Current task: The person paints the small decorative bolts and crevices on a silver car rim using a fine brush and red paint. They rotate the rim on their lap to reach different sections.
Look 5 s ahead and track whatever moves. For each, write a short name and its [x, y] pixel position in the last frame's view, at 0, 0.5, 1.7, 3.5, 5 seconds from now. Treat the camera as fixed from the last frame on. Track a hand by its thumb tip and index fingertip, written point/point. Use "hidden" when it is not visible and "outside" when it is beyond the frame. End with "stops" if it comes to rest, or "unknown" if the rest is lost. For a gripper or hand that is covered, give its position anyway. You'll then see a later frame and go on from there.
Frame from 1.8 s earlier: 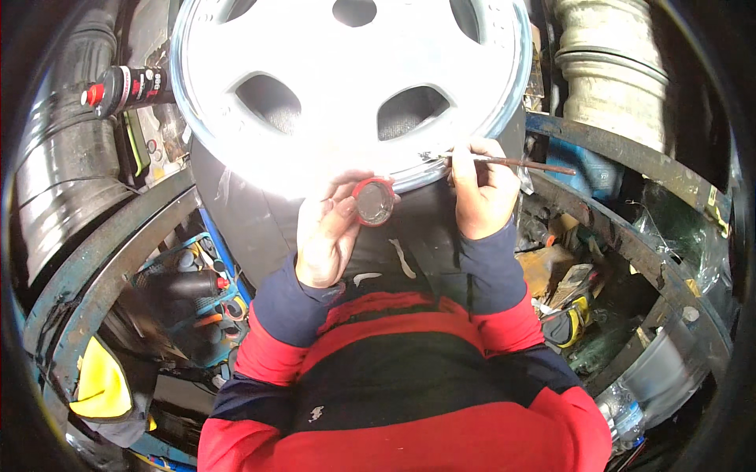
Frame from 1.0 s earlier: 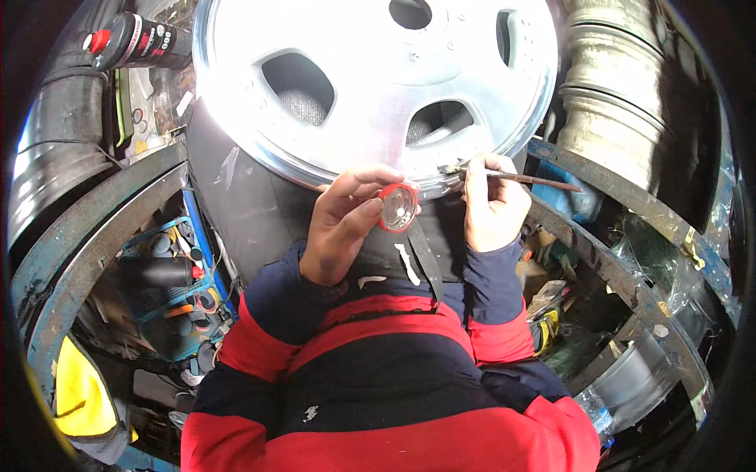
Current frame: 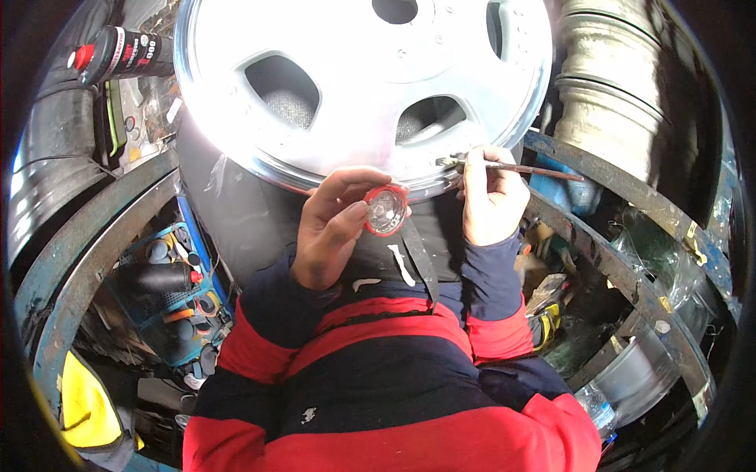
fine paintbrush: [510, 168] [512, 172] [512, 213] [510, 178] [507, 182]
left hand: [360, 209]/[383, 176] [359, 207]/[382, 177] [376, 208]/[382, 173] [386, 213]/[386, 175] [382, 213]/[385, 176]
right hand: [471, 157]/[472, 154] [476, 159]/[474, 158] [479, 196]/[479, 191] [472, 164]/[471, 163] [467, 171]/[468, 167]

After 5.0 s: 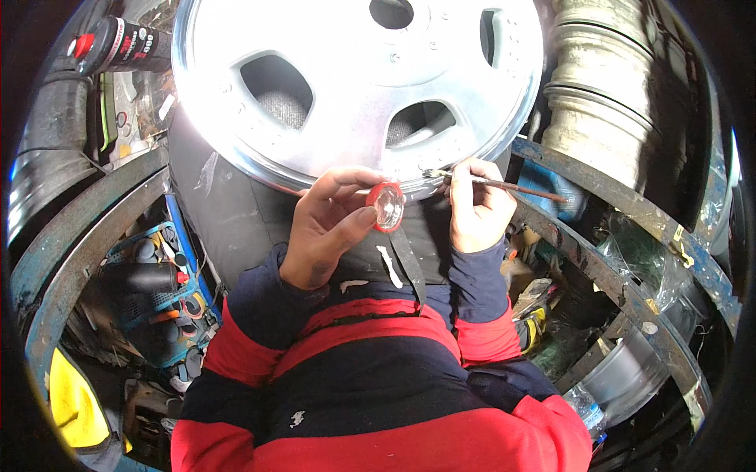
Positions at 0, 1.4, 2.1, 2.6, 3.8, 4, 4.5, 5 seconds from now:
silver five-spoke car rim: [370, 57] [370, 57] [370, 57] [370, 57] [368, 25] [367, 25] [315, 42] [315, 42]
small red cap of paint: [386, 206] [302, 291] [385, 263] [380, 206] [164, 2] [193, 122] [293, 225] [292, 226]
fine paintbrush: [496, 184] [358, 316] [426, 289] [542, 232] [501, 147] [554, 183] [432, 202] [412, 230]
left hand: [373, 212]/[376, 176] [276, 306]/[263, 260] [358, 271]/[380, 218] [341, 214]/[358, 174] [136, 12]/outside [157, 118]/[184, 85] [269, 242]/[287, 184] [276, 249]/[290, 186]
right hand: [457, 173]/[458, 169] [314, 315]/[285, 285] [394, 292]/[421, 259] [533, 214]/[507, 195] [507, 134]/[481, 133] [533, 165]/[513, 156] [363, 215]/[351, 201] [331, 224]/[331, 214]

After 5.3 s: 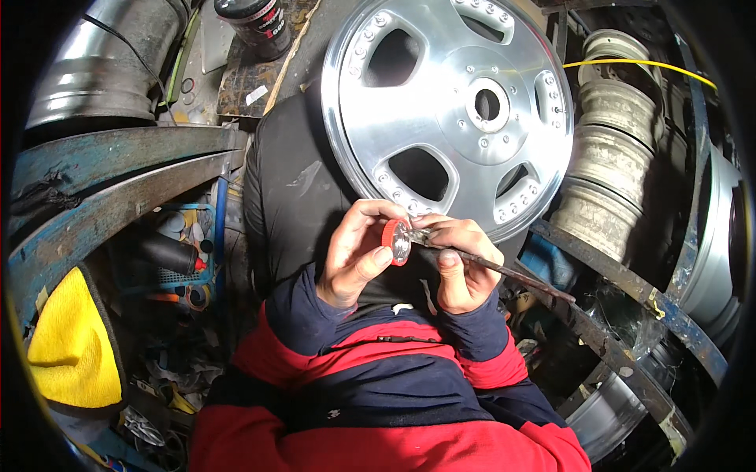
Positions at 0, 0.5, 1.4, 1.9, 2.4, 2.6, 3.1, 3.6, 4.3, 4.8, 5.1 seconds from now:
small red cap of paint: [397, 241] [353, 214] [353, 211] [351, 211] [350, 211] [348, 211] [349, 210] [385, 229] [394, 231] [394, 230] [374, 219]
fine paintbrush: [489, 264] [495, 209] [481, 205] [481, 209] [483, 214] [478, 216] [476, 220] [493, 239] [475, 263] [475, 261] [491, 242]
left hand: [386, 256]/[395, 213] [330, 221]/[351, 186] [324, 215]/[351, 183] unknown
right hand: [435, 250]/[434, 241] [460, 206]/[452, 202] [440, 200]/[439, 200] [440, 203]/[440, 203] [443, 207]/[443, 207] [439, 210]/[439, 207] [440, 209]/[438, 204] [458, 234]/[460, 223] [428, 247]/[437, 236] [432, 246]/[438, 236] [455, 230]/[458, 222]

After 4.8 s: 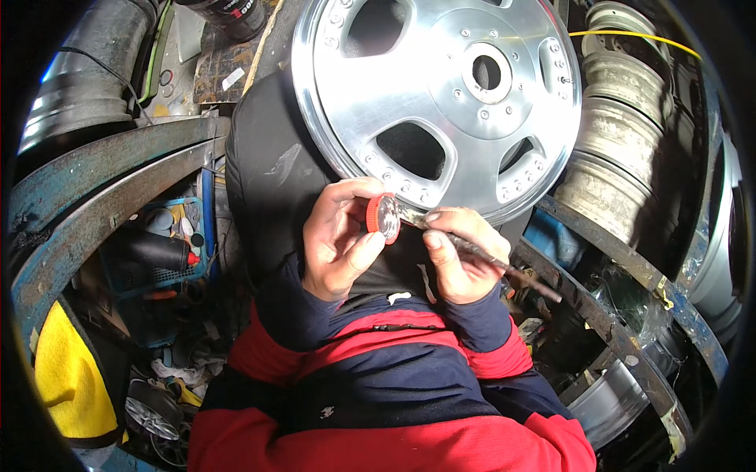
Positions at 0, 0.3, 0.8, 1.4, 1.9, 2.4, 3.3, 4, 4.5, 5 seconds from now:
small red cap of paint: [384, 218] [360, 206] [364, 207] [363, 207] [364, 207] [363, 206] [363, 206] [398, 220] [400, 223] [395, 215]
fine paintbrush: [476, 250] [494, 226] [468, 226] [469, 226] [469, 225] [471, 224] [470, 222] [490, 252] [481, 261] [506, 240]
left hand: [374, 240]/[373, 186] [348, 226]/[346, 174] [349, 224]/[350, 172] [349, 224]/[350, 172] [350, 224]/[351, 172] [348, 224]/[349, 172] [349, 223]/[349, 169] [394, 240]/[386, 192] [393, 243]/[390, 194] [390, 237]/[382, 189]
right hand: [428, 234]/[434, 222] [454, 214]/[457, 204] [430, 210]/[434, 201] [434, 211]/[437, 201] [434, 210]/[437, 200] [435, 210]/[437, 199] [435, 207]/[437, 199] [452, 239]/[454, 227] [439, 240]/[445, 228] [478, 227]/[477, 216]

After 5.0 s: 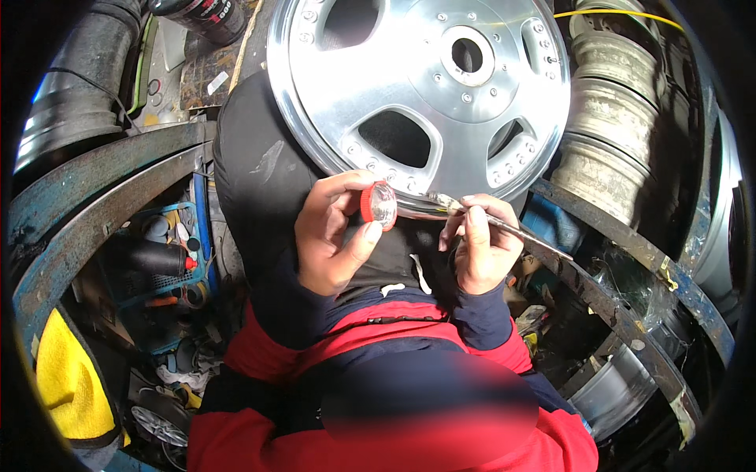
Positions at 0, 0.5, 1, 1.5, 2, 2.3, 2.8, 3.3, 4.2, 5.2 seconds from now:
fine paintbrush: [497, 224] [470, 225] [465, 226] [463, 227] [471, 219] [473, 219] [470, 225] [486, 241] [490, 230] [478, 223]
right hand: [467, 213]/[465, 201] [434, 208]/[437, 197] [430, 209]/[434, 199] [430, 207]/[433, 198] [438, 203]/[440, 195] [440, 204]/[441, 198] [436, 211]/[438, 202] [452, 229]/[455, 211] [455, 218]/[457, 205] [442, 205]/[442, 198]

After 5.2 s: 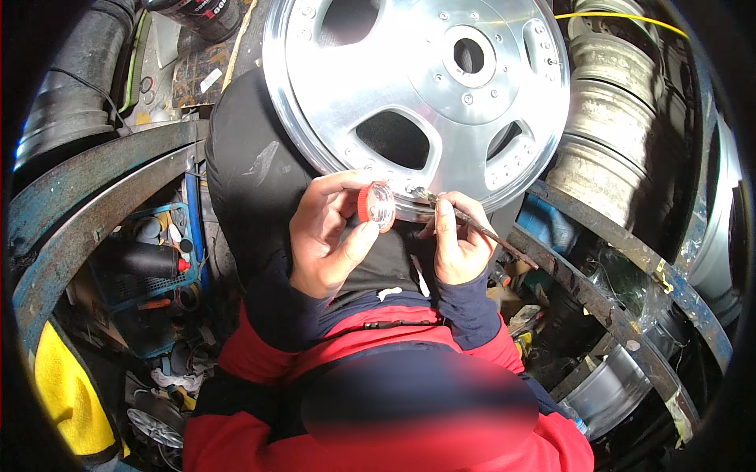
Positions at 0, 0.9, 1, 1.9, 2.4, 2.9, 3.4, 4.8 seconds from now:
silver five-spoke car rim: [430, 80] [430, 80] [430, 80] [430, 80] [430, 80] [430, 80] [430, 80] [449, 70]
small red cap of paint: [377, 206] [376, 206] [375, 206] [376, 203] [375, 205] [422, 216] [492, 216] outside
fine paintbrush: [476, 225] [476, 226] [477, 227] [476, 225] [478, 227] [557, 233] [553, 240] [558, 200]
left hand: [373, 225]/[363, 175] [371, 225]/[362, 174] [370, 225]/[361, 175] [367, 225]/[362, 171] [367, 225]/[360, 173] [414, 233]/[415, 189] [482, 237]/[490, 190] outside
right hand: [440, 207]/[440, 200] [440, 209]/[441, 201] [439, 209]/[440, 201] [438, 208]/[439, 201] [442, 209]/[442, 202] [547, 217]/[545, 203] [538, 228]/[531, 218] [548, 186]/[537, 179]

